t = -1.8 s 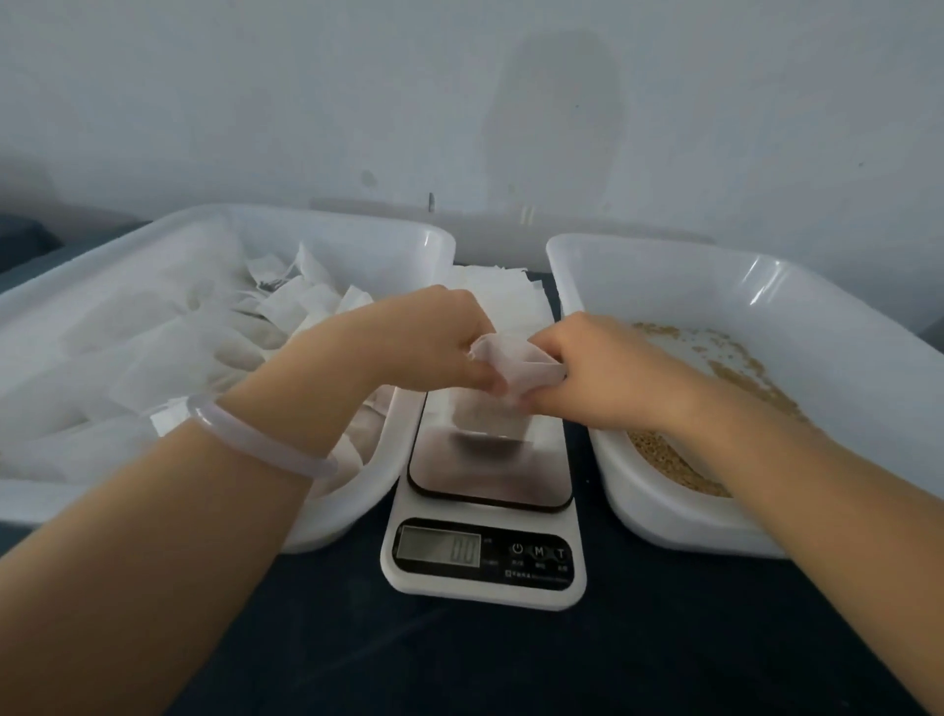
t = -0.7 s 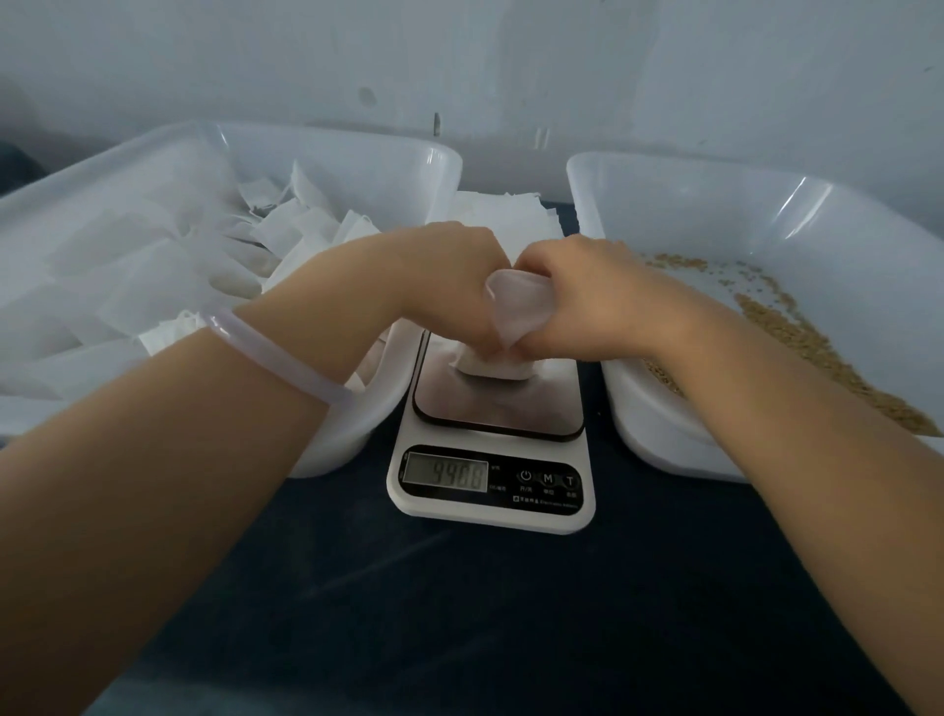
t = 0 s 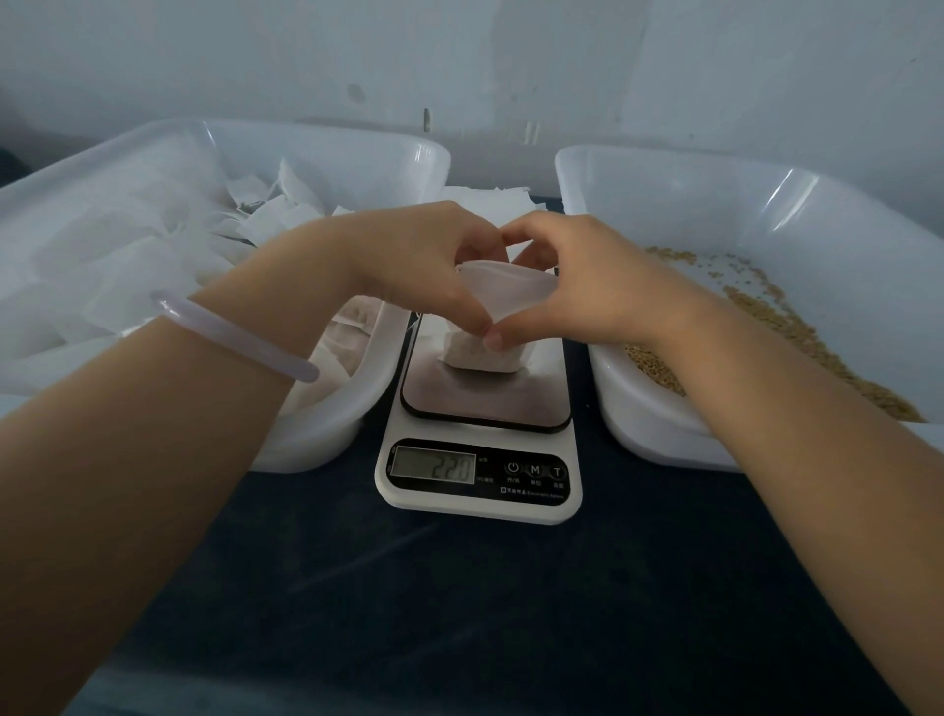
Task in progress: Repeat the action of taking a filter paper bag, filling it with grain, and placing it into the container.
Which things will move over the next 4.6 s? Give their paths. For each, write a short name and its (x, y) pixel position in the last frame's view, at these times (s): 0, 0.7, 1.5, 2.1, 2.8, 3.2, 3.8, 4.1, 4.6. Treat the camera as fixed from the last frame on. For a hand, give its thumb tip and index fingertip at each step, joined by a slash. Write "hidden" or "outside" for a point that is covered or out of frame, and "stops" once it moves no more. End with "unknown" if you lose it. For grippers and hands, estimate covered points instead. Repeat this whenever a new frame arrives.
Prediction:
white filter paper bag: (493, 314) (493, 313) (362, 188) (342, 220) stops
white filter paper bag: hidden hidden hidden hidden hidden (465, 196) (544, 240) (550, 197) (543, 172)
left hand: (500, 335)/(509, 293) (499, 327)/(496, 296) (360, 209)/(352, 212) (440, 224)/(442, 202) (434, 221)/(435, 198) (437, 219)/(435, 197) (567, 249)/(543, 166) (511, 230)/(509, 155) (490, 172)/(485, 179)
right hand: (475, 343)/(472, 240) (490, 323)/(482, 238) (527, 232)/(535, 170) (510, 261)/(510, 256) (473, 277)/(467, 279) (493, 213)/(491, 206) (562, 192)/(562, 183) (585, 183)/(574, 196) (586, 167)/(613, 155)

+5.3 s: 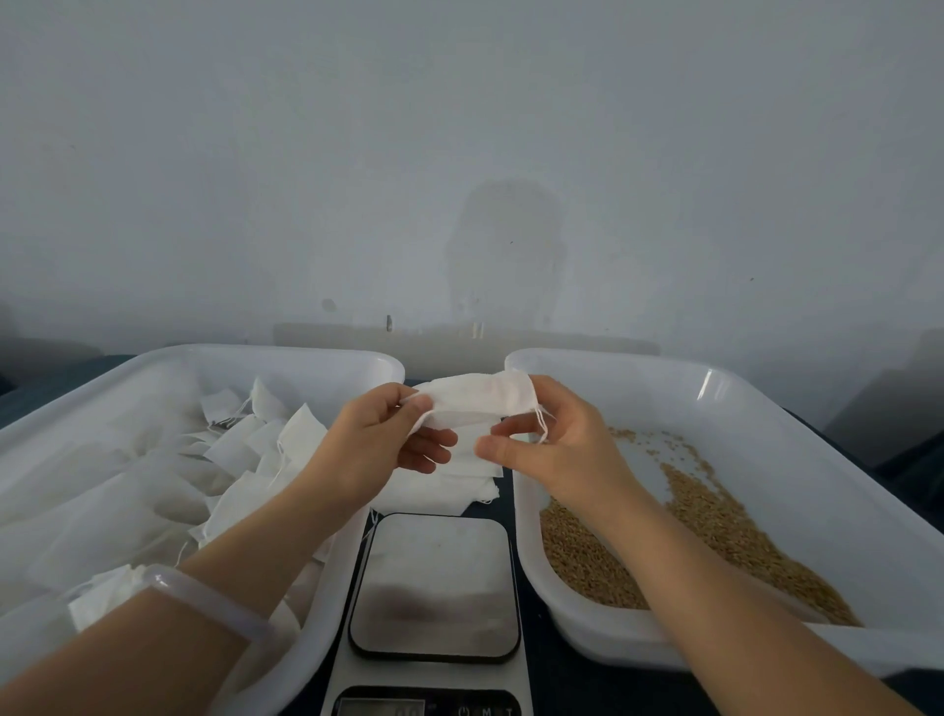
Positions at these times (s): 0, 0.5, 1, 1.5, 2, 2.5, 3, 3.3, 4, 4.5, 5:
white filter paper bag: (472, 403) (453, 437) (443, 464) (446, 459) (458, 458) (442, 450) (446, 462) (450, 468) (467, 510) (467, 512) (466, 504)
clear plastic scoop: (774, 598) (774, 598) (774, 598) (774, 598) (774, 598) (774, 598) (737, 510) (824, 511) (817, 586) (732, 568) (719, 537)
left hand: (423, 393)/(438, 417) (491, 435)/(491, 415) (466, 418)/(462, 429) (482, 448)/(473, 445) (478, 485)/(472, 421) (482, 448)/(458, 439) (494, 458)/(474, 437) (495, 470)/(482, 443) (515, 523)/(507, 511) (512, 533)/(510, 520) (513, 531)/(498, 492)
right hand: (471, 439)/(486, 395) (483, 454)/(483, 465) (483, 410)/(473, 472) (467, 438)/(460, 476) (476, 465)/(461, 473) (672, 528)/(668, 495) (796, 505)/(794, 478) (882, 440)/(843, 447) (857, 571)/(815, 539) (750, 557)/(728, 526) (787, 524)/(760, 485)

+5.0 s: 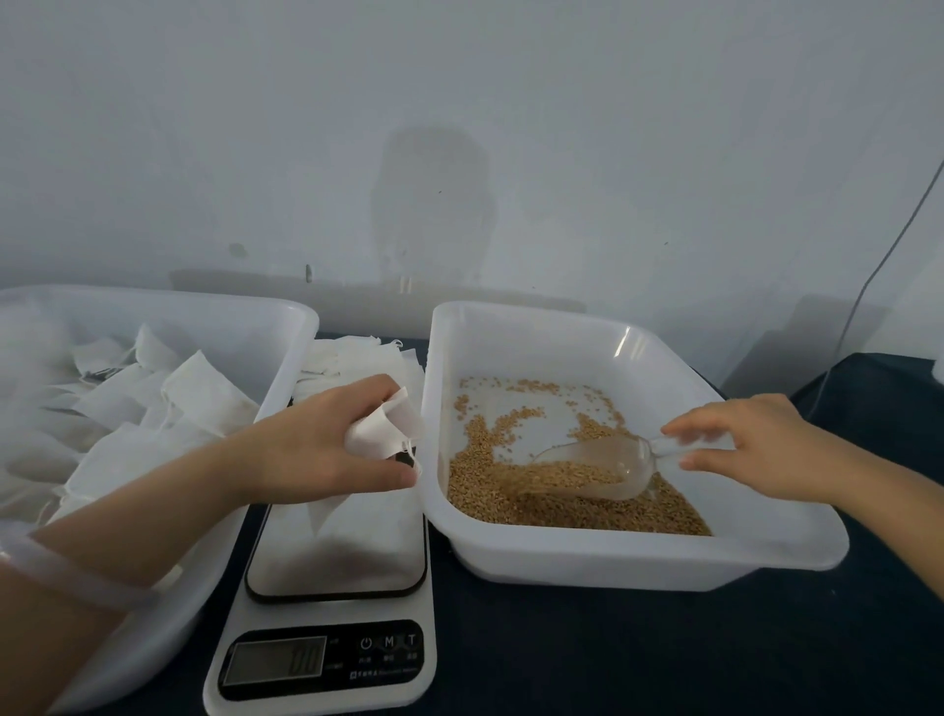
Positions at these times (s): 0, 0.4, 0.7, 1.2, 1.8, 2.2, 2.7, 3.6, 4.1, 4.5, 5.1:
white filter paper bag: (369, 446) (374, 433) (500, 367) (518, 436) (525, 446) (524, 455) (526, 455) (378, 405) (349, 474) (346, 487) (346, 488)
clear plastic scoop: (605, 465) (611, 465) (634, 418) (661, 398) (644, 396) (621, 391) (626, 384) (584, 532) stops
left hand: (416, 470)/(404, 434) (424, 463)/(413, 405) (551, 402)/(519, 341) (570, 459)/(538, 417) (570, 472)/(529, 437) (572, 464)/(530, 445) (573, 458)/(524, 430) (397, 385)/(416, 344) (339, 496)/(333, 468) (334, 503)/(313, 494) (340, 504)/(358, 446)
right hand: (670, 457)/(651, 424) (678, 465)/(659, 436) (695, 434)/(679, 396) (723, 398)/(709, 361) (695, 372)/(683, 345) (679, 346)/(645, 322) (696, 341)/(661, 318) (443, 454)/(434, 385) (337, 494)/(373, 472) (356, 501)/(388, 492) (311, 532)/(335, 428)

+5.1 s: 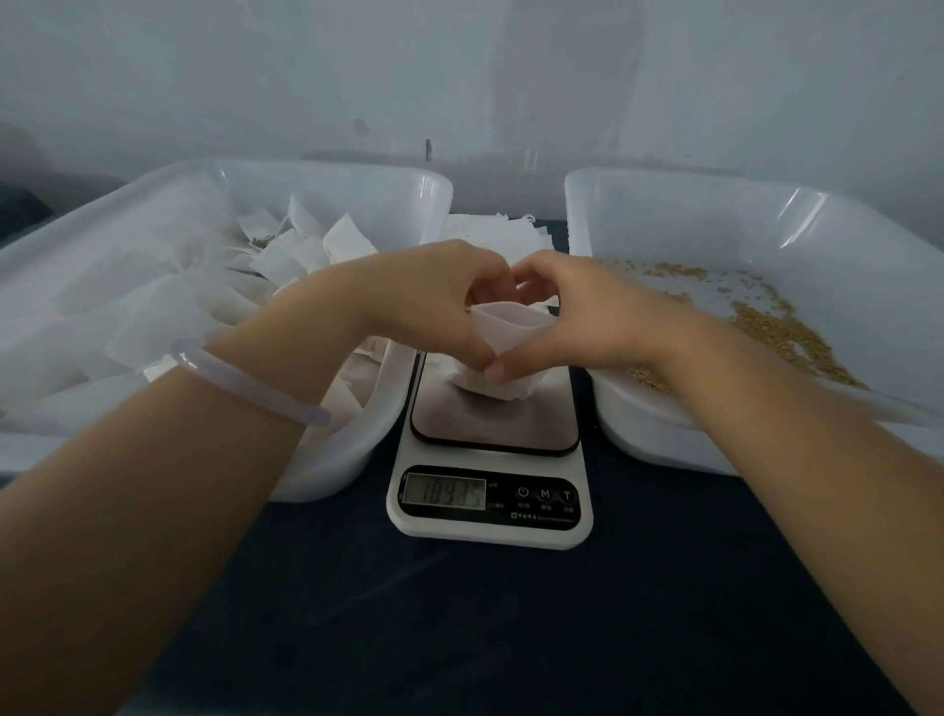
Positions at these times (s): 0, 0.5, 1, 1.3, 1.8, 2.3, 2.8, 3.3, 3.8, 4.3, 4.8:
white filter paper bag: (503, 348) (504, 346) (503, 345) (507, 273) (520, 232) (500, 217) (510, 224) (512, 228) (632, 215) (723, 271) (712, 276)
clear plastic scoop: (870, 402) (870, 402) (870, 402) (870, 402) (870, 402) (870, 402) (770, 370) (800, 348) (892, 339) outside outside
left hand: (498, 363)/(511, 310) (504, 334)/(520, 296) (500, 333)/(497, 330) (540, 266)/(519, 234) (538, 306)/(537, 270) (536, 290)/(518, 239) (527, 303)/(527, 268) (531, 306)/(531, 259) (630, 293)/(638, 249) (690, 318)/(715, 280) (692, 326)/(701, 275)
right hand: (479, 380)/(487, 290) (478, 362)/(480, 271) (488, 370)/(488, 279) (511, 264)/(524, 185) (539, 215)/(562, 173) (739, 269)/(749, 247) (854, 399)/(841, 368) (879, 375)/(872, 339) outside outside outside

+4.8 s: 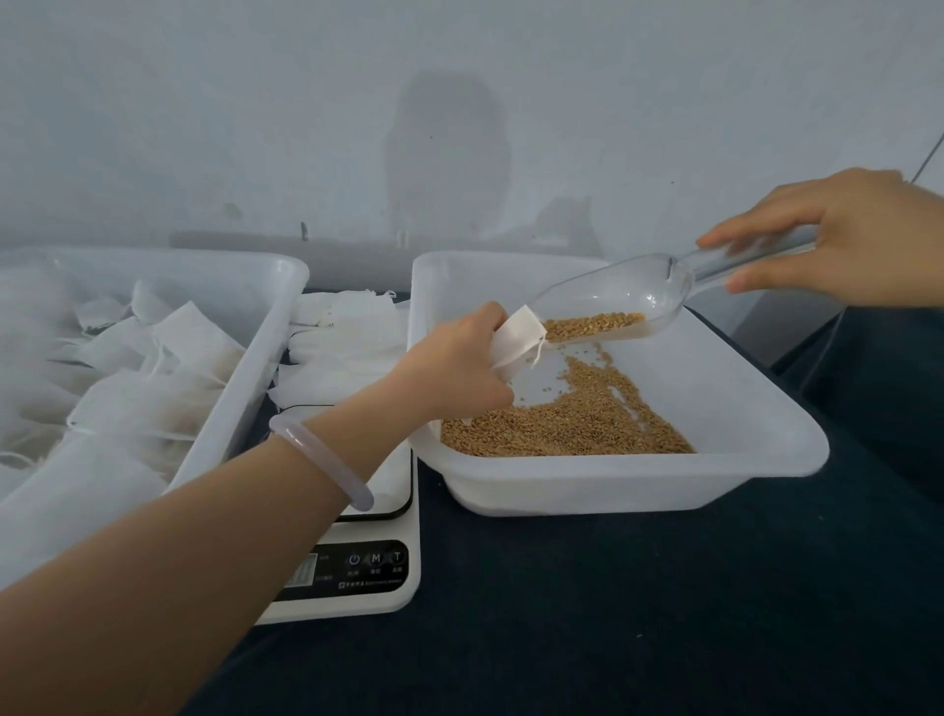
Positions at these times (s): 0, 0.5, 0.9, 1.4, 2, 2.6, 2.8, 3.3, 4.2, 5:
white filter paper bag: (510, 345) (511, 346) (502, 333) (383, 290) (327, 332) (328, 428) (329, 427) (331, 421) (328, 426) (329, 416)
clear plastic scoop: (637, 295) (636, 301) (653, 317) (569, 426) (519, 426) stops
left hand: (502, 387)/(501, 345) (506, 389)/(504, 344) (510, 373)/(503, 333) (421, 355)/(446, 295) (356, 357)/(347, 345) (351, 407)/(330, 412) (337, 404)/(334, 409) (332, 402)/(320, 412) (352, 413)/(354, 390) (347, 363)/(362, 343)
right hand: (730, 278)/(696, 241) (711, 287)/(694, 246) (717, 343)/(711, 298) (593, 433)/(592, 383) (324, 303)/(353, 309) (346, 428)/(362, 421) (351, 417)/(363, 414) (352, 423)/(361, 417) (328, 441)/(350, 400) (313, 407)/(339, 344)

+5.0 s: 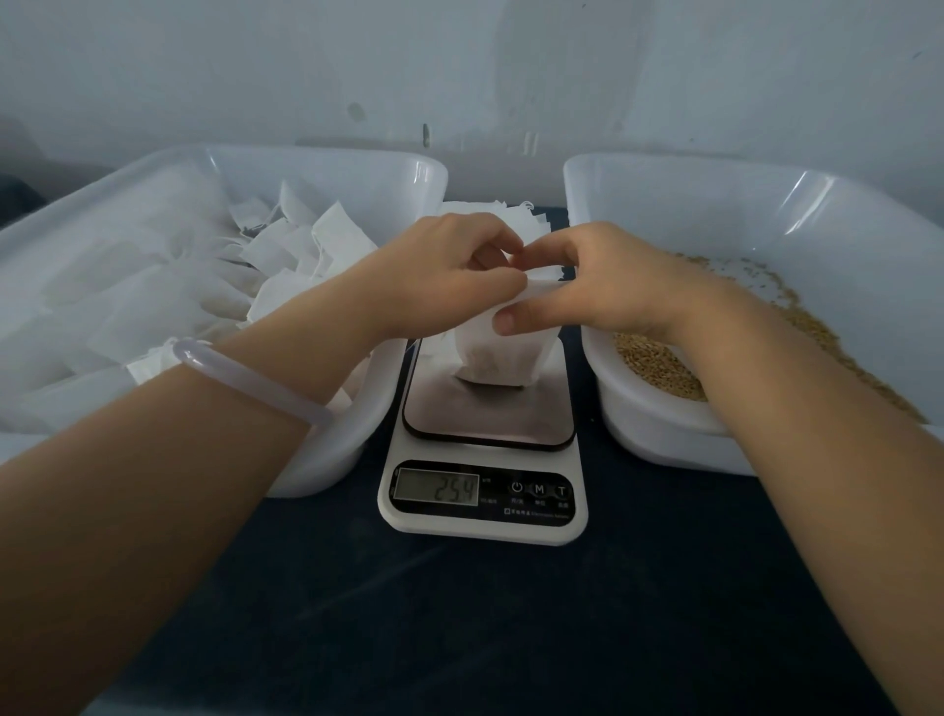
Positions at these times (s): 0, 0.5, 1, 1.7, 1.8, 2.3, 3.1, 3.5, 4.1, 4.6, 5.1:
white filter paper bag: (504, 331) (506, 329) (487, 233) (352, 237) (341, 228) (326, 222) (295, 209) stops
white filter paper bag: hidden hidden hidden hidden hidden hidden hidden (514, 209) (502, 249) (525, 276) (484, 258)
left hand: (515, 274)/(525, 253) (510, 272)/(524, 251) (496, 250)/(447, 262) (374, 256)/(348, 251) (364, 244)/(341, 232) (370, 192)/(346, 164) (443, 228)/(442, 221) (461, 150)/(450, 196) (485, 203)/(466, 261) (510, 208)/(495, 269) (514, 245)/(447, 258)
right hand: (487, 320)/(496, 253) (491, 334)/(493, 265) (501, 232)/(512, 218) (506, 265)/(506, 241) (508, 265)/(507, 242) (516, 266)/(507, 249) (474, 282)/(477, 275) (496, 164)/(536, 205) (502, 219)/(527, 213) (527, 225)/(545, 185) (501, 254)/(518, 219)

